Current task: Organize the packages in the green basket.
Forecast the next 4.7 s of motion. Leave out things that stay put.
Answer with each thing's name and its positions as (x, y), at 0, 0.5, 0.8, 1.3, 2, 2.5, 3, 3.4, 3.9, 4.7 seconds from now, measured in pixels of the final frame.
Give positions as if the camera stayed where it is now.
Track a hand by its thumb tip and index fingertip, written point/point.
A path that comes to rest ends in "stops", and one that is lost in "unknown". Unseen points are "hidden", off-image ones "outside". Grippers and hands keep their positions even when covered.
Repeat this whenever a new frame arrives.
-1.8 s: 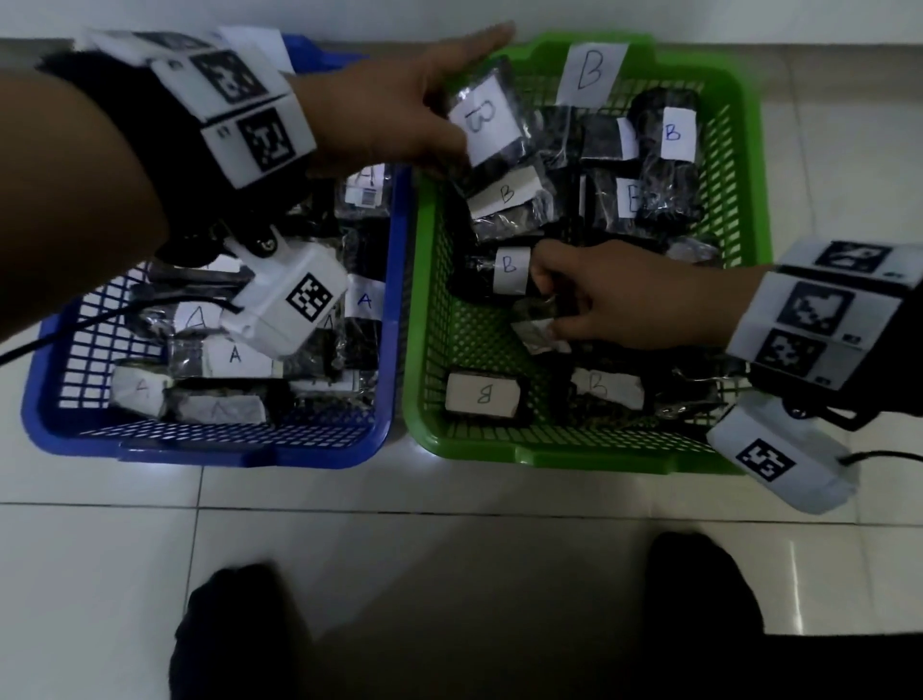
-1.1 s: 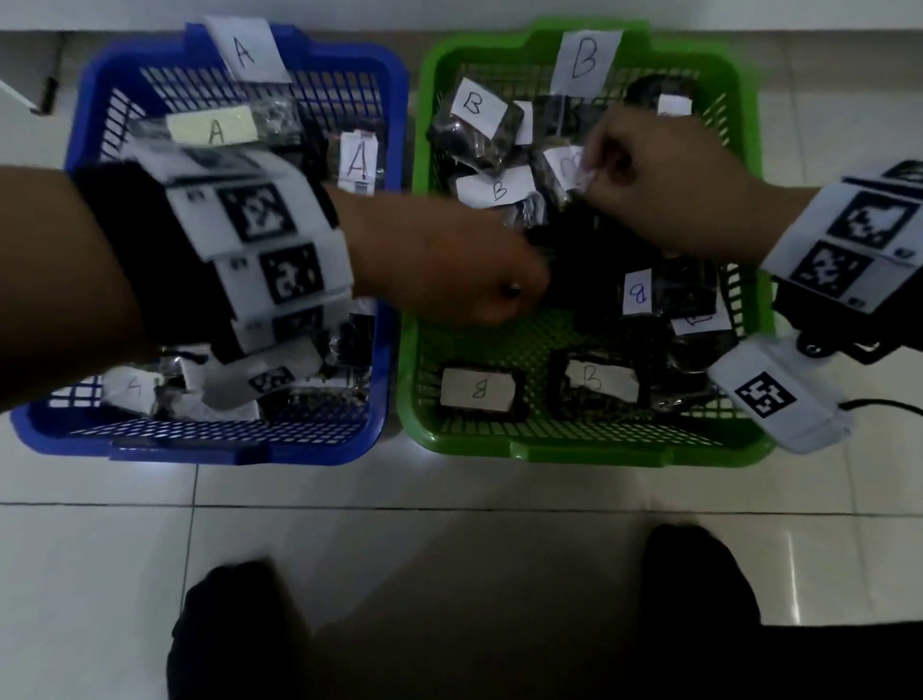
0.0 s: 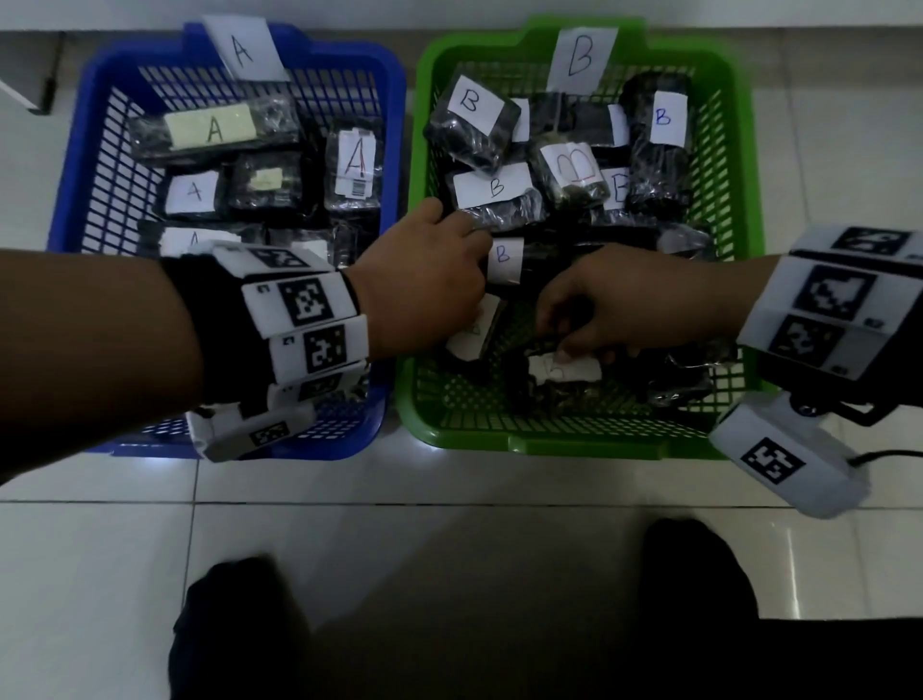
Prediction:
small black package with beige B label: (475, 329) (497, 327) (498, 319) (512, 323) hidden hidden (489, 317) stops
small black package with torn B label: (562, 372) (532, 377) (517, 378) (495, 378) hidden hidden (481, 374) stops
long flat black package with blue B label: (634, 283) (634, 283) (634, 283) (634, 283) (760, 179) (752, 193) (729, 204) (693, 204) (681, 197) (541, 265)
long wrapped package with large black B label: (685, 245) (685, 245) (685, 245) (685, 245) (710, 294) (709, 314) (674, 314) (662, 315) stops
long wrapped package with narrow B label: (678, 375) (678, 375) (678, 375) (678, 375) (678, 375) (678, 375) (634, 368) (606, 371) (611, 382) (597, 386)
left hand: (465, 309)/(439, 305) (494, 335)/(510, 258) (484, 306)/(513, 259) (516, 369)/(516, 324) (695, 347)/(666, 256) (684, 337)/(651, 240) (654, 307)/(638, 262) (572, 315)/(576, 303) (554, 352)/(542, 344) (519, 279)/(512, 245)
right hand: (552, 358)/(537, 338) (541, 376)/(555, 360) (550, 375)/(549, 370) (590, 249)/(590, 229) (714, 183)/(655, 113) (730, 200)/(684, 121) (719, 161)/(721, 137) (688, 162)/(679, 140) (688, 153)/(649, 107) (621, 239)/(662, 262)

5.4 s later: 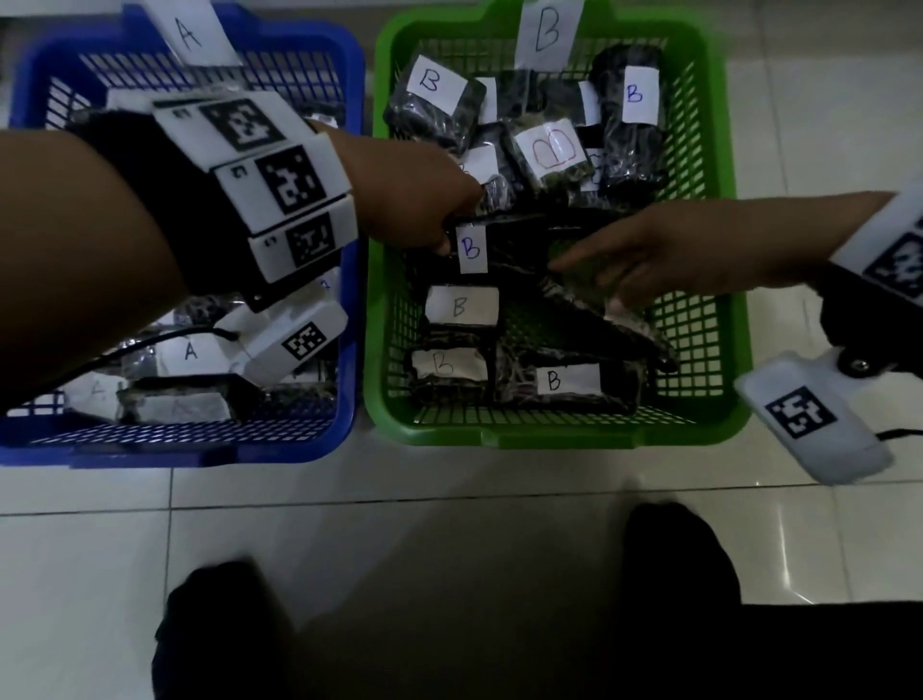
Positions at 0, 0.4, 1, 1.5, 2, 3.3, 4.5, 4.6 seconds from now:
small wrapped package with black B label: (434, 102) (434, 102) (434, 102) (434, 102) (434, 102) (436, 97) (567, 254) (566, 252)
small wrapped package with red B label: (549, 153) (549, 153) (549, 153) (549, 153) (549, 153) (541, 153) (628, 248) (628, 248)
long flat black package with blue B label: (479, 248) (479, 248) (479, 249) (487, 262) (477, 232) (576, 315) stops
long wrapped package with large black B label: (611, 318) (609, 324) (657, 231) (631, 266) (582, 317) hidden hidden hidden
left hand: (454, 240)/(453, 211) (457, 238)/(462, 207) (456, 245)/(458, 214) (476, 245)/(487, 210) (454, 222)/(457, 195) (415, 141)/(442, 59) (565, 299)/(582, 215) (561, 297)/(584, 211)
right hand: (602, 315)/(544, 261) (578, 313)/(552, 283) (666, 212)/(619, 156) (671, 233)/(644, 212) (619, 324)/(617, 282) (559, 204)/(555, 125) (647, 296)/(636, 241) (644, 297)/(633, 230)

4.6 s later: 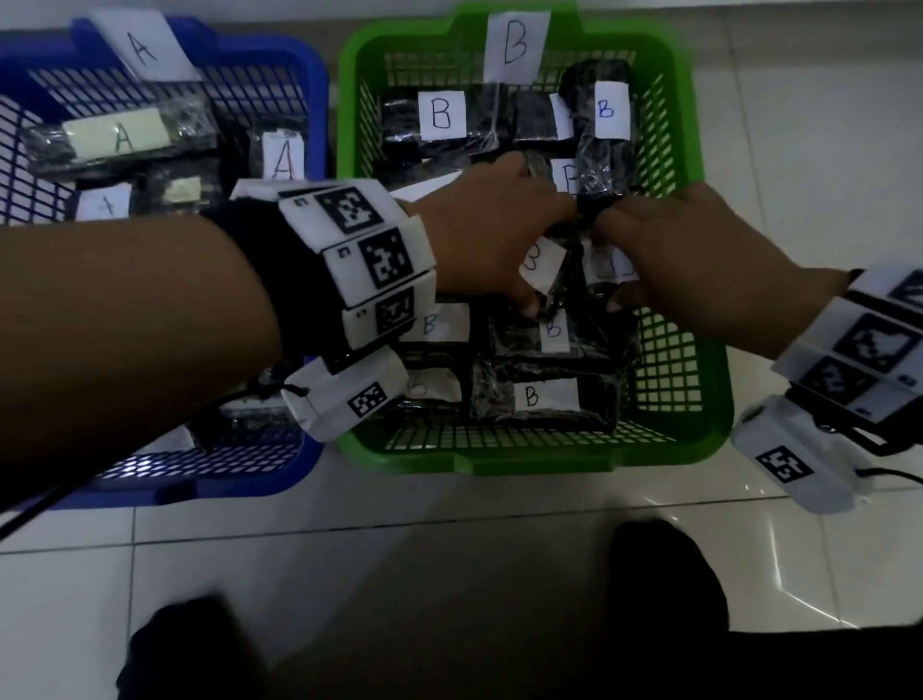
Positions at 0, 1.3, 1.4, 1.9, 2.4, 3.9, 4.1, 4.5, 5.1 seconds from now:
small wrapped package with black B label: (544, 268) (524, 251) (544, 261) (553, 266) (550, 257) stops
shiny wrapped package with wide B label: (430, 185) (430, 185) (430, 185) (430, 185) (430, 185) hidden (440, 208) (447, 209) (418, 208)
rounded black package with blue B label: (604, 130) (604, 130) (604, 130) (604, 130) (604, 130) (596, 119) (595, 125) (621, 281) (610, 305)
left hand: (541, 314)/(562, 225) (532, 289)/(538, 198) (549, 305)/(550, 208) (547, 252)/(542, 217) (536, 290)/(553, 205) (493, 250)/(518, 176) (454, 260)/(487, 173) (445, 262)/(480, 164) (476, 395)/(520, 352)
right hand: (625, 311)/(612, 243) (614, 269)/(636, 239) (601, 282)/(620, 262) (567, 312)/(564, 233) (576, 307)/(587, 254) (583, 209)/(558, 124) (606, 213)/(578, 147) (628, 368)/(579, 301) (619, 392)/(579, 317)

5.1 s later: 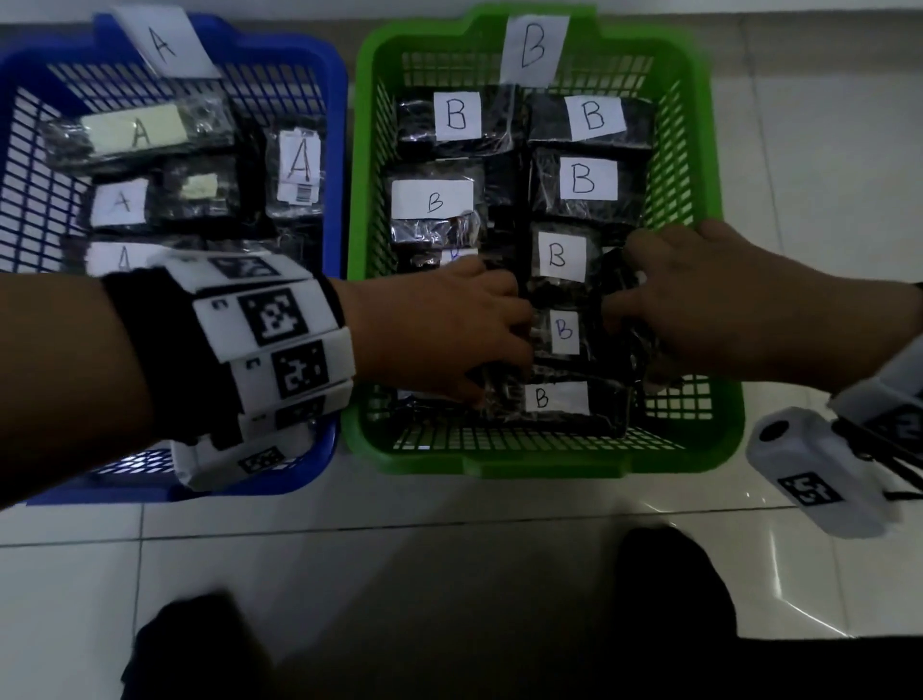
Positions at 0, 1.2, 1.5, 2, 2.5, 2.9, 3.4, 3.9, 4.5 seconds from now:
shiny wrapped package with wide B label: (436, 208) (436, 208) (436, 208) (436, 208) (436, 208) (457, 207) (457, 241) (448, 270) (453, 299)
small black package with torn B label: (430, 398) (438, 394) (440, 392) (439, 391) (471, 388) (469, 389) (469, 389) (484, 386) (487, 392)
long wrapped package with narrow B label: (557, 400) (557, 400) (557, 400) (581, 394) (597, 392) (601, 394) (599, 394) hidden hidden
rounded black package with blue B label: (629, 310) (638, 311) (640, 313) (642, 297) (643, 278) stops
left hand: (490, 398)/(534, 356) (515, 414)/(538, 358) (495, 382)/(518, 331) (431, 386)/(458, 339) (478, 377)/(476, 354) (462, 272)/(466, 181) (458, 263)/(465, 169) (441, 293)/(457, 214) (452, 318)/(477, 244)
right hand: (635, 397)/(594, 321) (645, 380)/(628, 291) (604, 360)/(615, 286) (623, 415)/(604, 332) (651, 414)/(638, 374) (658, 416)/(628, 362) (563, 403)/(528, 366) (509, 401)/(494, 384) (517, 385)/(496, 371)

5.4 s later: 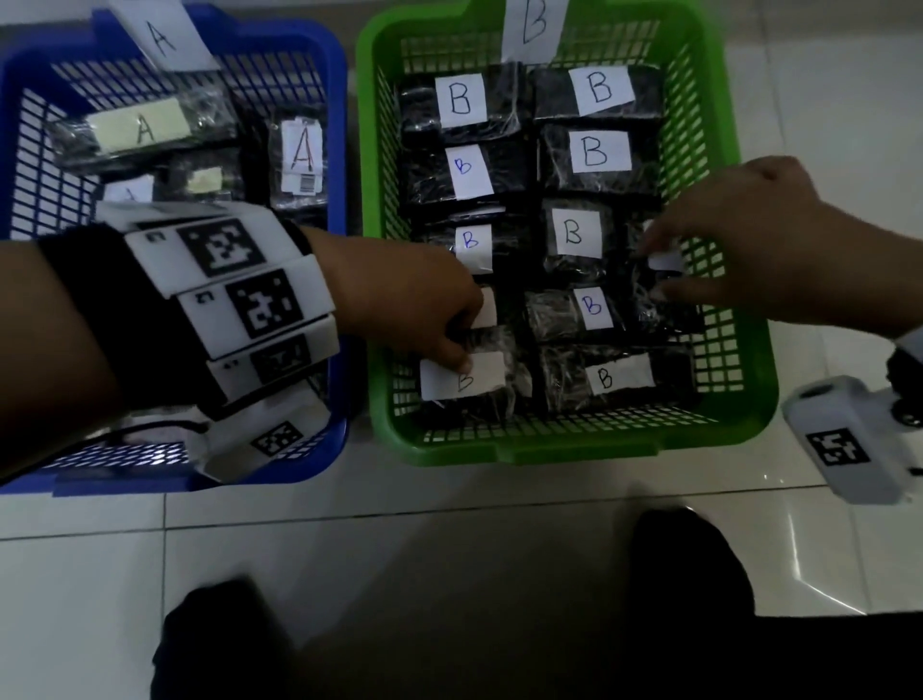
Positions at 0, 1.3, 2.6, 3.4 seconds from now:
shiny wrapped package with wide B label: (467, 378) (494, 387) (457, 378) (457, 378)
rounded black package with blue B label: (663, 280) (666, 267) (666, 278) (682, 262)
left hand: (477, 362)/(457, 334) (505, 356)/(523, 326) (489, 364)/(543, 330) (492, 322)/(516, 280)
right hand: (654, 293)/(643, 254) (652, 356)/(634, 264) (645, 305)/(617, 239) (631, 270)/(614, 221)

